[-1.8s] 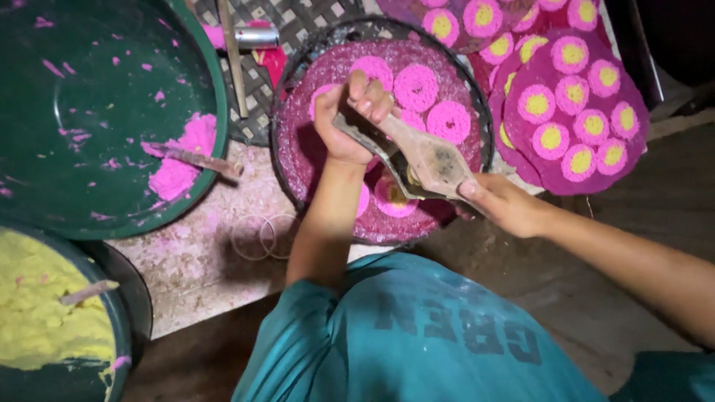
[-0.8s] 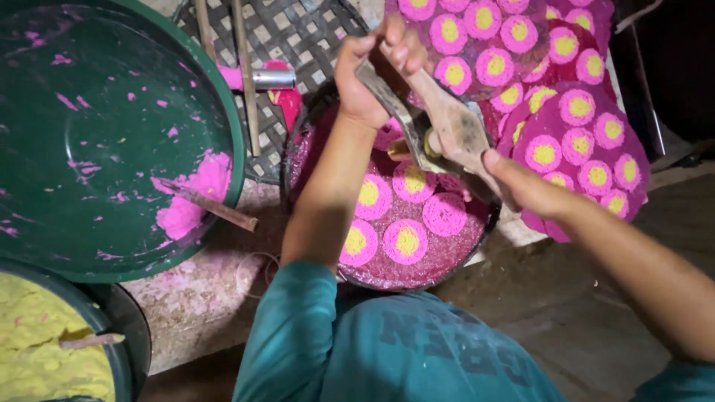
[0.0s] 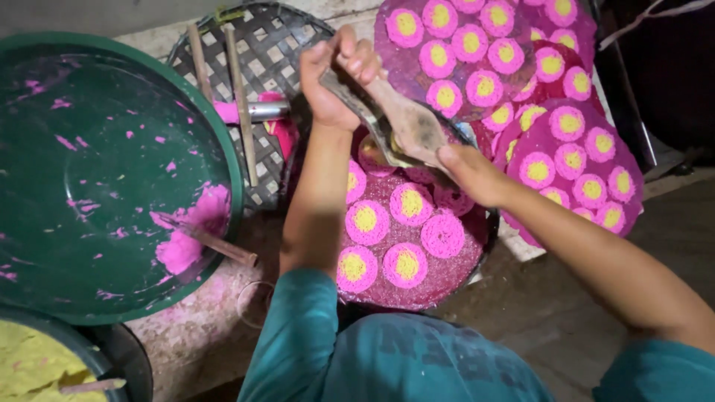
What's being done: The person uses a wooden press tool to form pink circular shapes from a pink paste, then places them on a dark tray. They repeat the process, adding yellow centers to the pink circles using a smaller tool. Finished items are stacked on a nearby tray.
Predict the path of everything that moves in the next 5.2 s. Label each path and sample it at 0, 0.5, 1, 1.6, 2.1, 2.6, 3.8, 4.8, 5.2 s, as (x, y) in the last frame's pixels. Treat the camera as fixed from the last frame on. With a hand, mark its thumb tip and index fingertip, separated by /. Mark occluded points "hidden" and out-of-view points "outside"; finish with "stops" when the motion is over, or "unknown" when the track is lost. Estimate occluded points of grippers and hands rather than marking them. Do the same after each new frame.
wooden press with brass cylinder: (413, 130) (460, 135) (471, 154) (493, 172) (494, 208) (488, 196) (325, 57) (323, 52) (323, 52)
left hand: (320, 46)/(343, 55) (384, 56)/(399, 72) (406, 63)/(422, 77) (435, 93)/(444, 108) (437, 127)/(448, 142) (419, 125)/(434, 145) (317, 214)/(299, 186) (324, 206)/(306, 187) (311, 217)/(299, 212)
right hand: (441, 143)/(445, 169) (493, 156)/(486, 171) (506, 178)/(486, 198) (530, 191)/(524, 216) (537, 235)/(523, 244) (522, 225)/(515, 228) (370, 73)/(374, 44) (523, 234)/(525, 221) (475, 216)/(487, 209)

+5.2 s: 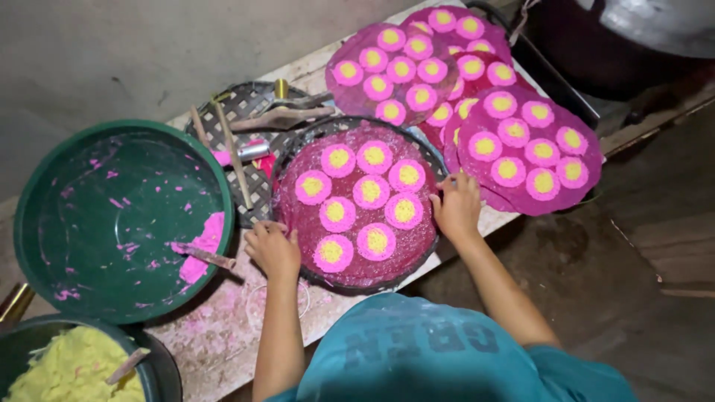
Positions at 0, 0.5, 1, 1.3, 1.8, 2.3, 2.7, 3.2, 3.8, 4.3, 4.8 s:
dark red sheet with pink and yellow discs: (357, 204) (352, 204) (353, 206) (355, 209) (365, 199) (474, 118) (475, 112) (476, 86) stops
green basin with pink paste: (125, 221) (125, 221) (125, 221) (125, 221) (125, 221) (125, 221) (125, 221) (125, 221) (125, 221) (125, 221) (90, 221)
left hand: (294, 231)/(283, 228) (288, 226)/(282, 226) (288, 227)/(278, 219) (291, 227)/(288, 218) (307, 205)/(304, 190) (412, 100)/(414, 77) (426, 92)/(427, 74) (350, 177)/(340, 159) (277, 281)/(251, 270) (201, 295)/(218, 279) (193, 265)/(198, 255)
right hand: (432, 196)/(440, 187) (426, 191)/(429, 184) (426, 193)/(427, 176) (424, 191)/(425, 177) (431, 165)/(430, 163) (574, 69)/(570, 71) (566, 90)/(564, 86) (524, 147)/(531, 137) (417, 173)/(410, 164) (253, 186)/(250, 170) (232, 182)/(245, 154)

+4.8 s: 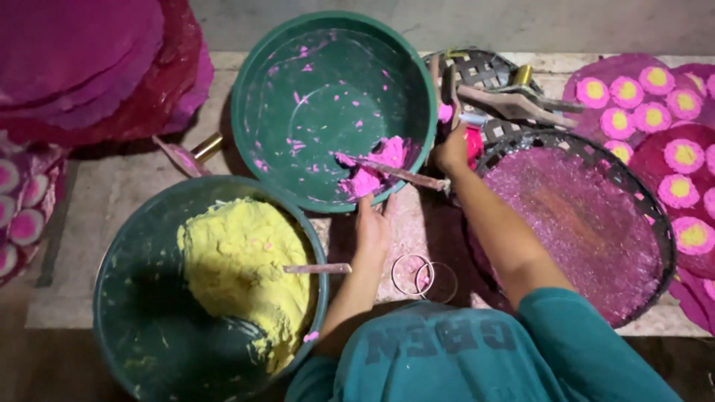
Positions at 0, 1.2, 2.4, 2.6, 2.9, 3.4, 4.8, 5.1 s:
wooden press with steel cylinder: (451, 113) (707, 243) (589, 222) (570, 213) (560, 203) (568, 200) (598, 174) (658, 198)
thin white ring: (437, 283) (519, 231) hidden hidden (532, 225) (532, 225) (520, 222) (522, 225)
green basin with pink paste: (334, 112) (451, 112) stops
left hand: (366, 195)/(372, 188) (516, 227)/(505, 226) (472, 152)/(539, 130) (462, 150)/(492, 150) (457, 162)/(477, 165) (476, 159)/(490, 165) (504, 221)/(495, 178) (521, 250)/(511, 185)
right hand: (433, 141)/(461, 123) outside/(703, 268) (647, 225)/(601, 242) (625, 198)/(606, 216) (597, 207)/(613, 246) (607, 205)/(618, 228) (646, 193)/(613, 222) (707, 234)/(648, 226)

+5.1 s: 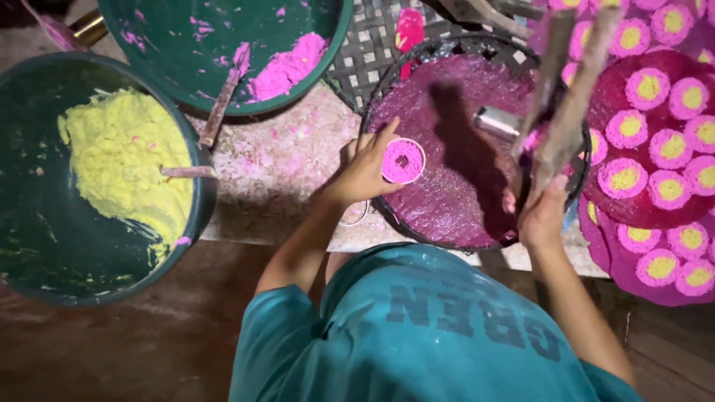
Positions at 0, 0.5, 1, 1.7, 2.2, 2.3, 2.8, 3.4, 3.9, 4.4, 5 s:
wooden press with steel cylinder: (538, 136) (608, 184) (623, 208) (626, 202) (502, 141) (497, 140) (489, 150) (573, 147) (623, 245) (634, 265) (682, 260)
black woven tray with purple liner: (475, 142) (475, 142) (473, 150) (485, 162) stops
thin white ring: (401, 161) (405, 97) (393, 130) (432, 140) hidden hidden hidden (425, 148) stops
left hand: (403, 188)/(395, 115) (405, 99)/(377, 64) (366, 142)/(369, 127) (419, 163)/(427, 154) (439, 44)/(447, 70) (433, 51)/(439, 77) (430, 70)/(432, 94) (493, 209)/(483, 161) (628, 340)/(676, 318) (649, 370)/(699, 376) (658, 356)/(707, 334)
right hand: (568, 176)/(524, 167) (608, 235)/(568, 210) (603, 248)/(573, 220) (624, 253)/(573, 216) (537, 151)/(531, 195) (529, 155)/(535, 194) (519, 161)/(514, 131) (597, 171)/(548, 211) (576, 248)/(552, 312) (577, 262)/(563, 320) (655, 267)/(584, 305)

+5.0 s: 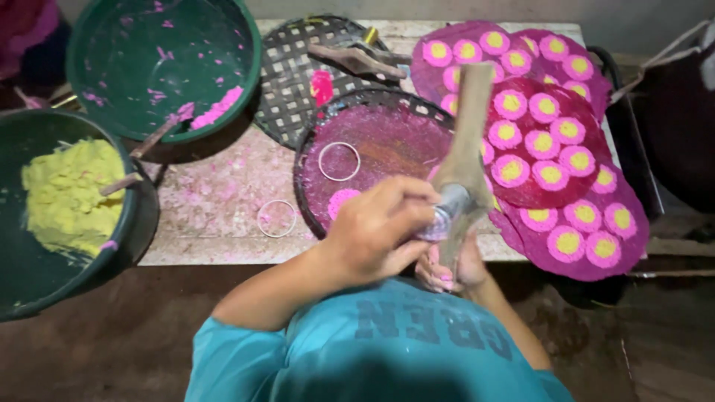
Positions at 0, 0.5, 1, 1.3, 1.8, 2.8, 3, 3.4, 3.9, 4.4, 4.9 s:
wooden press with steel cylinder: (460, 192) (366, 298) (283, 266) (255, 235) (259, 220) (288, 197) (284, 192) (265, 188) (135, 237) outside (4, 84)
pink-stained wooden spatula: (160, 132) (160, 132) (160, 132) (160, 132) (160, 132) (160, 132) (160, 132) (160, 132) (160, 132) (167, 91) (92, 133)
plain pink paste disc: (344, 203) (344, 203) (344, 203) hidden hidden (321, 220) (347, 207) (316, 195) (128, 238) outside hidden
left hand: (427, 243)/(431, 208) (367, 312)/(377, 290) (259, 287)/(268, 267) (245, 268)/(271, 267) (256, 252)/(271, 243) (297, 214)/(301, 205) (293, 208)/(299, 201) (273, 188)/(267, 164) (156, 248)/(156, 234) outside outside
right hand: (480, 219)/(441, 261) (402, 309)/(413, 250) (387, 308)/(394, 297) (368, 175)/(356, 174) (306, 227)/(300, 230) (331, 230)/(329, 209) (349, 220)/(354, 203) (335, 198)/(329, 181) (157, 117)/(151, 108) (197, 103)/(191, 95) (126, 154)/(108, 125)

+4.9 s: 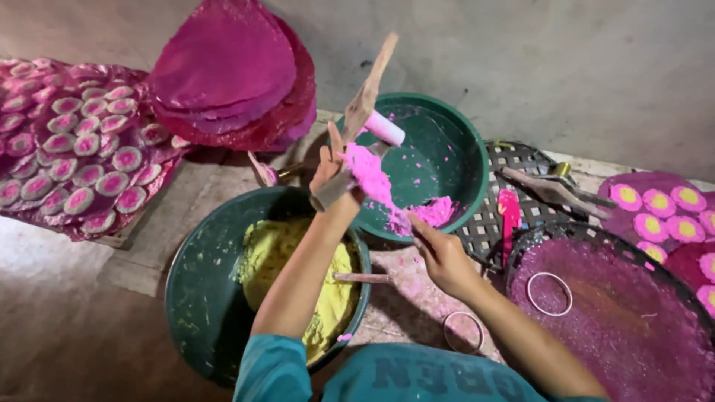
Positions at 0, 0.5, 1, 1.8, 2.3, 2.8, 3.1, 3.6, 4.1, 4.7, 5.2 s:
wooden press with steel cylinder: (355, 170) (357, 172) (358, 191) (380, 224) (379, 219) (357, 186) (357, 185) (321, 165) (501, 297) (684, 318) outside
thin white ring: (549, 294) (549, 294) (549, 294) (549, 294) (549, 294) (549, 294) (549, 294) (549, 294) hidden hidden (583, 305)
pink-stained wooden spatula: (400, 218) (399, 220) (440, 205) (476, 235) (499, 242) (394, 221) (406, 196) (431, 218) (463, 225) stops
left hand: (360, 150)/(330, 120) (360, 162)/(345, 126) (365, 178)/(331, 135) (389, 242)/(390, 222) (382, 224)/(385, 207) (360, 178)/(352, 163) (368, 190)/(357, 172) (345, 186)/(339, 165) (495, 326)/(501, 292) (669, 343)/(668, 318) (580, 330)/(582, 326)
right hand: (418, 241)/(411, 213) (414, 238)/(407, 214) (467, 219)/(447, 203) (430, 241)/(430, 234) (424, 234)/(424, 225) (406, 233)/(395, 200) (421, 218)/(412, 192) (444, 220)/(433, 204) (630, 302)/(642, 237) outside/(685, 325) outside

